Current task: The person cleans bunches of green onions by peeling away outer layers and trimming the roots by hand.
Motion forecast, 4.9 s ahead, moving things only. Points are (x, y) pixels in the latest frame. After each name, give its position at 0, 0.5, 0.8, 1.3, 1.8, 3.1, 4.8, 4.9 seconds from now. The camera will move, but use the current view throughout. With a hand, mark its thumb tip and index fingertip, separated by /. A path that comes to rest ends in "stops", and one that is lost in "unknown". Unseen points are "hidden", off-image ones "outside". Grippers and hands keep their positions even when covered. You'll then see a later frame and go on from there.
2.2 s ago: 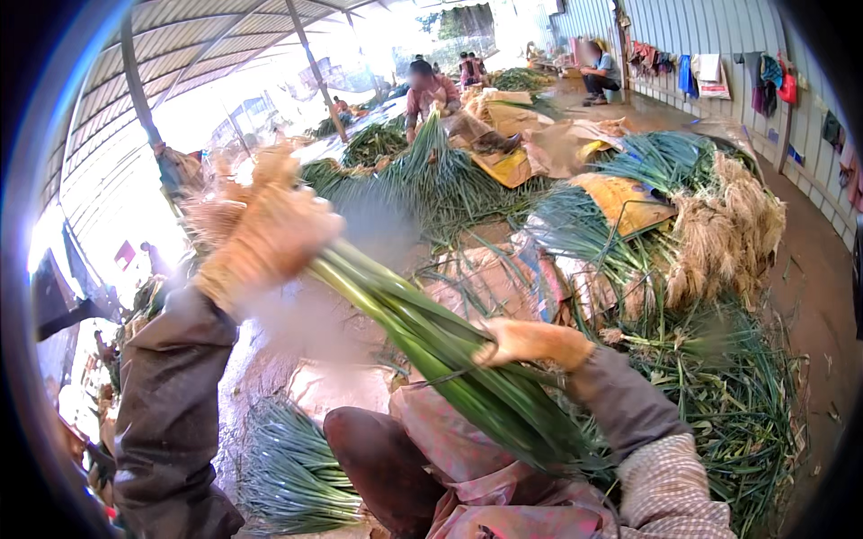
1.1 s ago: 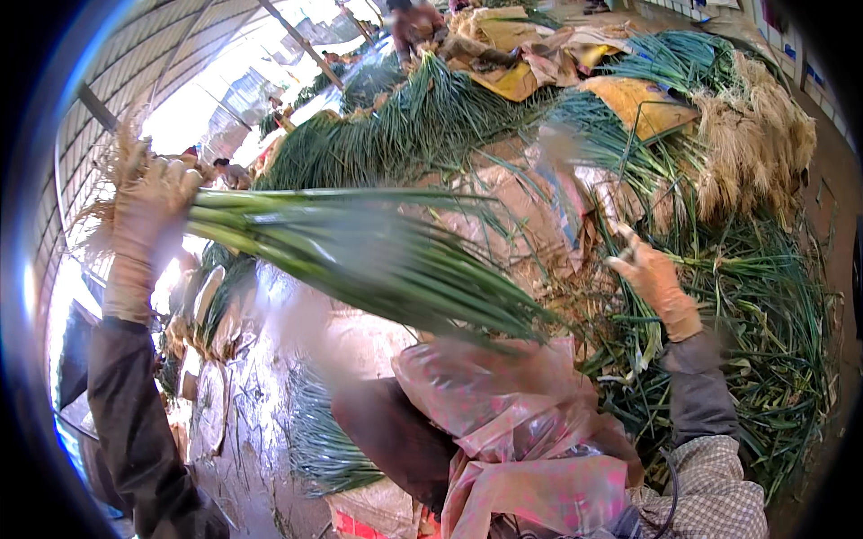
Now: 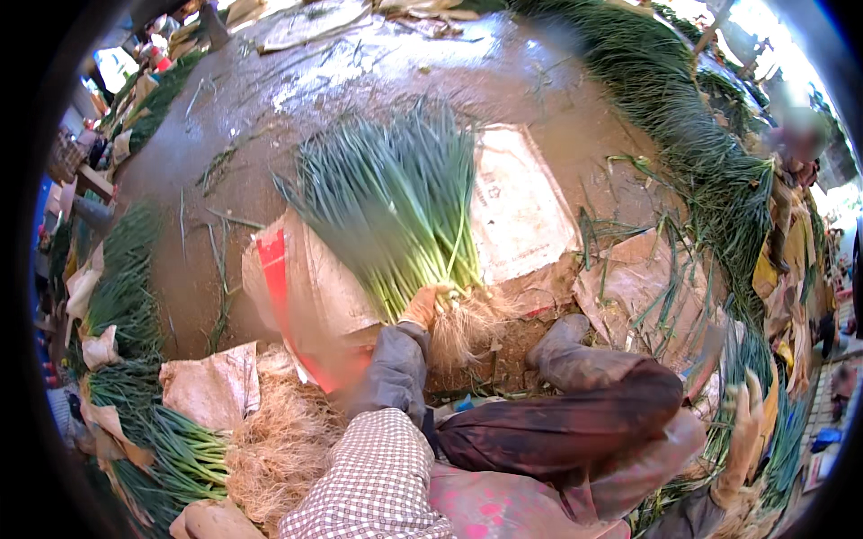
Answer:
bunch of peeled green onions: (429, 229) (404, 235) (418, 233) (418, 233) (418, 233) hidden hidden hidden
left hand: (454, 287)/(463, 289) (436, 287)/(447, 279) (398, 271)/(382, 258) (362, 218)/(367, 221) (319, 159)/(325, 163) (427, 288)/(433, 287) (466, 278)/(467, 273) (463, 277)/(465, 272)
right hand: (737, 394)/(740, 377) (440, 321)/(437, 309) (459, 327)/(455, 319) (458, 337)/(461, 332) (454, 335)/(457, 326) (480, 292)/(476, 297) (480, 280)/(486, 275) (487, 276)/(488, 277)

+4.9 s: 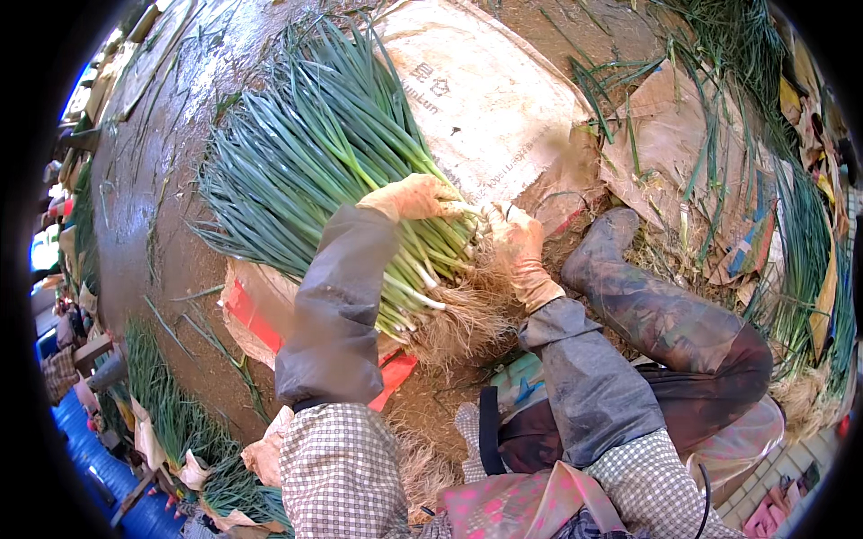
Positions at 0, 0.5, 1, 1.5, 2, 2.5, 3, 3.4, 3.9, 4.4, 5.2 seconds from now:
single thin green onion: hidden hidden hidden hidden hidden (442, 132) (481, 108) (421, 174) hidden hidden hidden
left hand: (456, 217)/(455, 204) (424, 246)/(436, 238) (469, 226)/(477, 206) (467, 229)/(467, 213) (473, 215)/(454, 177) (470, 220)/(474, 222) (378, 240)/(390, 230) (441, 219)/(435, 208) (460, 221)/(448, 220) (477, 216)/(473, 206) (463, 239)/(451, 237)
right hand: (487, 209)/(489, 205) (504, 215)/(500, 218) (493, 239)/(493, 245) (555, 204)/(573, 183) (492, 234)/(503, 235) (502, 221)/(505, 229) (547, 201)/(546, 206) (478, 242)/(493, 242) (514, 311)/(526, 319) (528, 208)/(544, 209) (652, 203)/(653, 203)

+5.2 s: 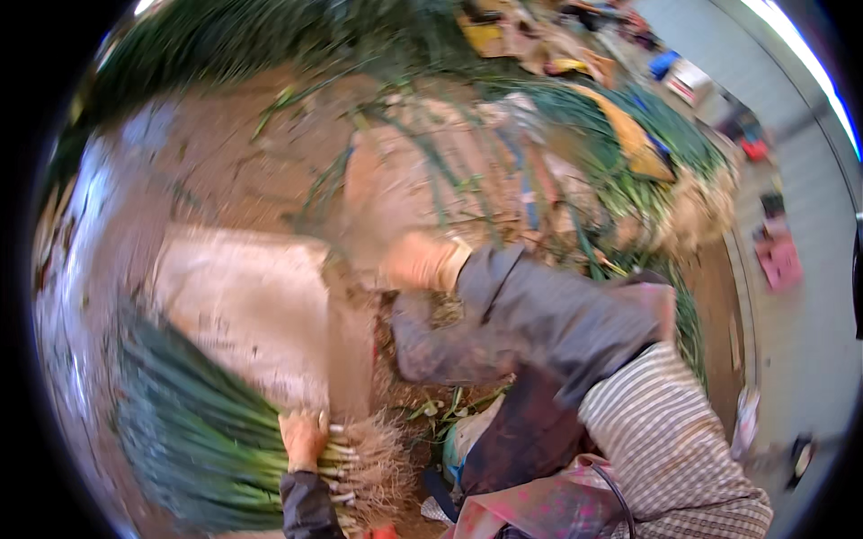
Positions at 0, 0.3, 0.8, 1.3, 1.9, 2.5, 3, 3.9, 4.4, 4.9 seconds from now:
handful of loose onion leaves: (431, 162) (431, 162) (435, 153) (584, 291) (669, 363) hidden hidden hidden hidden hidden
brown woven sack: (438, 182) (438, 182) (438, 182) (443, 195) (332, 181) (405, 175) (327, 133) stops
white woven sack: (566, 182) (566, 182) (566, 182) (566, 182) (566, 182) (566, 182) (566, 182) (537, 189) (553, 167) (541, 188)
large bundle of unpeeled green onions: (593, 155) (593, 155) (593, 155) (593, 155) (593, 155) (593, 155) (593, 155) (586, 184) (608, 166) (626, 169)
left hand: (321, 417)/(315, 421) (313, 413)/(304, 418) (307, 430)/(302, 433) (361, 271)/(332, 246) (193, 178)/(194, 179) (364, 193)/(362, 190) (581, 204)/(574, 203) (527, 214)/(489, 206) (530, 190)/(530, 183) (526, 214)/(521, 197)
right hand: (403, 281)/(404, 280) (608, 191)/(605, 201) (454, 182)/(477, 174) (606, 338)/(591, 331) (675, 403)/(672, 399) (666, 275)/(677, 269) (643, 231)/(660, 246) (664, 244)/(673, 249) (640, 240)/(641, 247) (610, 269)/(615, 273)

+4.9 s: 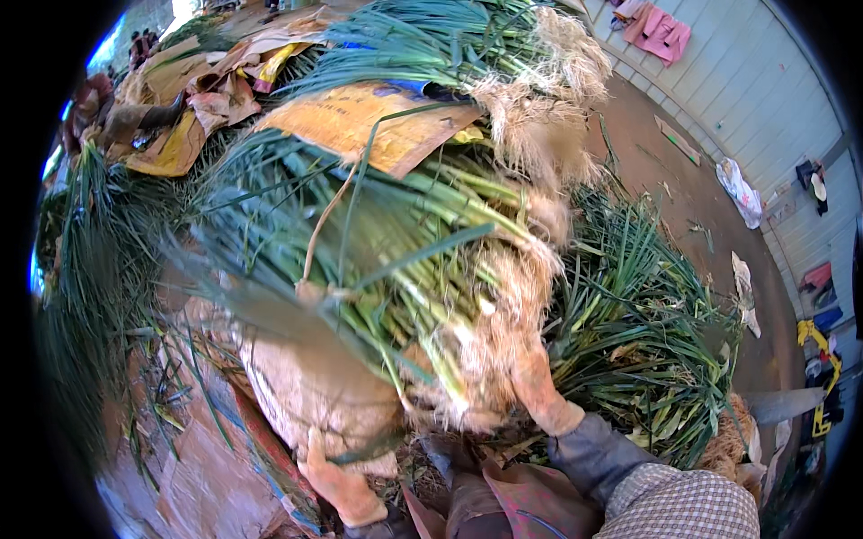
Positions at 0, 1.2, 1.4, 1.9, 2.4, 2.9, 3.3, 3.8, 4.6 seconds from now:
white woven sack: (317, 391) (229, 514) outside (261, 533) (244, 528) (240, 523) (259, 500) (280, 524) (280, 524)
large bundle of unpeeled green onions: (371, 269) (209, 413) (196, 427) (186, 486) (130, 457) (130, 457) (130, 457) (179, 487) (214, 477)
few unpeeled green onions: hidden (369, 295) (369, 295) (369, 295) (339, 297) (279, 314) (318, 227) (292, 275) hidden
left hand: (337, 451)/(314, 427) outside/(221, 524) outside outside (240, 504)/(244, 493) (248, 493)/(260, 474) (272, 466)/(278, 450) (303, 467)/(303, 451) (308, 538)/(302, 524)
right hand: (505, 339)/(517, 319) (380, 448)/(372, 432) (379, 436)/(377, 431) (379, 275)/(384, 259) (308, 301)/(314, 275) (262, 353)/(261, 351) (330, 245)/(349, 225) (368, 381)/(361, 375) (349, 461)/(325, 463)

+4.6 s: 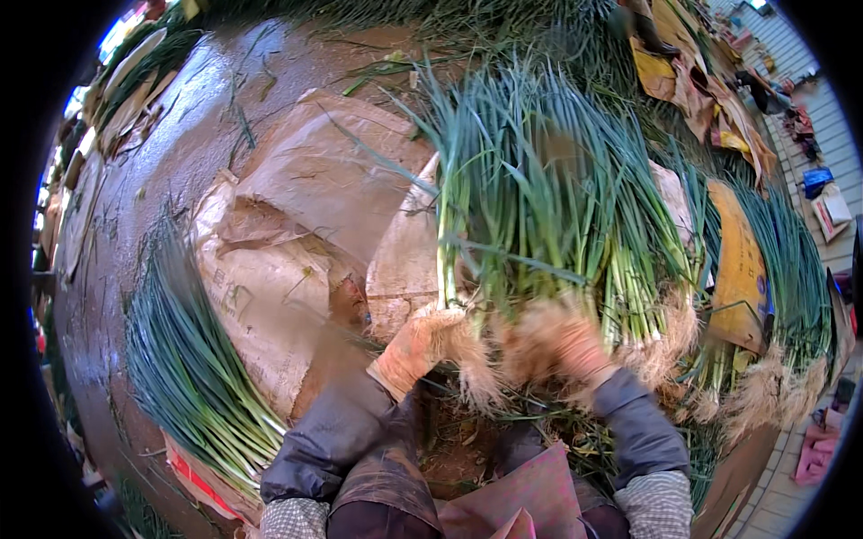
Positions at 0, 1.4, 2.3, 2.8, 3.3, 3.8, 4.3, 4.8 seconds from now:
large bundle of unpeeled green onions: (573, 229) (554, 231) stops
small bunch of green onions: (448, 236) (396, 236) (441, 266) (427, 259) (433, 251) (423, 246) (400, 244) (411, 249)
thick green onion: hidden (546, 267) (532, 280) stops
left hand: (441, 323)/(456, 312) (406, 319)/(422, 316) (461, 364)/(478, 359) (448, 354)/(452, 357) (439, 358)/(433, 352) (433, 351)/(433, 342) (378, 300)/(404, 301) (417, 335)/(436, 329)
right hand: (530, 341)/(523, 319) (654, 375)/(644, 367) (443, 279)/(429, 287) (453, 289)/(459, 288) (435, 287)/(445, 291) (420, 341)/(419, 314) (436, 373)/(439, 353) (662, 500)/(664, 501)

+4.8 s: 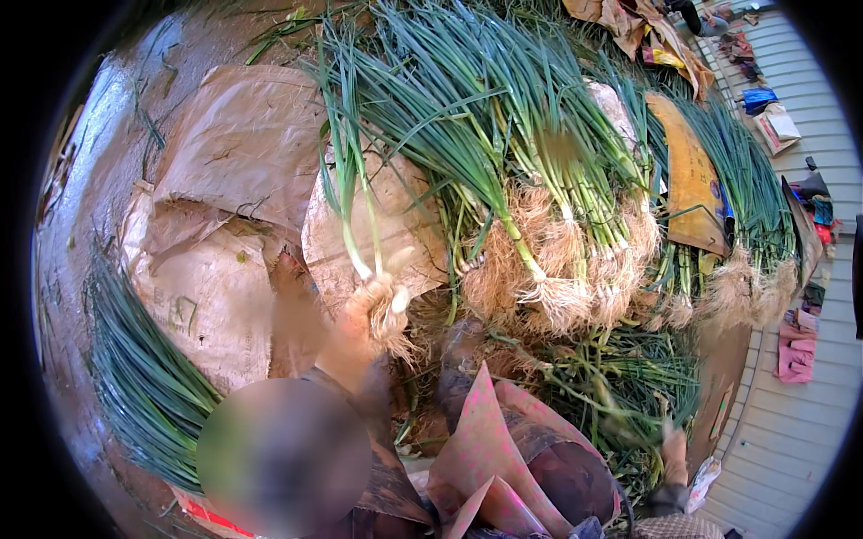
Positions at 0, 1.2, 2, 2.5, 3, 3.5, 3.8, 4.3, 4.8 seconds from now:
small bunch of green onions: (353, 195) (376, 209) (339, 211) (330, 210) (363, 218) (369, 219) (373, 222) (365, 217) (368, 229)
thick green onion: (496, 202) (423, 195) hidden hidden hidden hidden hidden hidden hidden
left hand: (378, 288)/(396, 278) (430, 299)/(421, 296) (384, 282)/(387, 266) (389, 271)/(396, 264) (430, 280)/(433, 271) (412, 293)/(421, 279) (412, 299)/(416, 293) (401, 296)/(404, 291) (403, 309)/(414, 300)
right hand: (660, 416)/(662, 416) (449, 275)/(450, 276) (434, 184)/(448, 194) (427, 188)/(435, 185) (437, 233)/(451, 240) (462, 242)/(447, 239) (420, 219)/(416, 227) (458, 328)/(453, 338) (413, 269)/(401, 277)

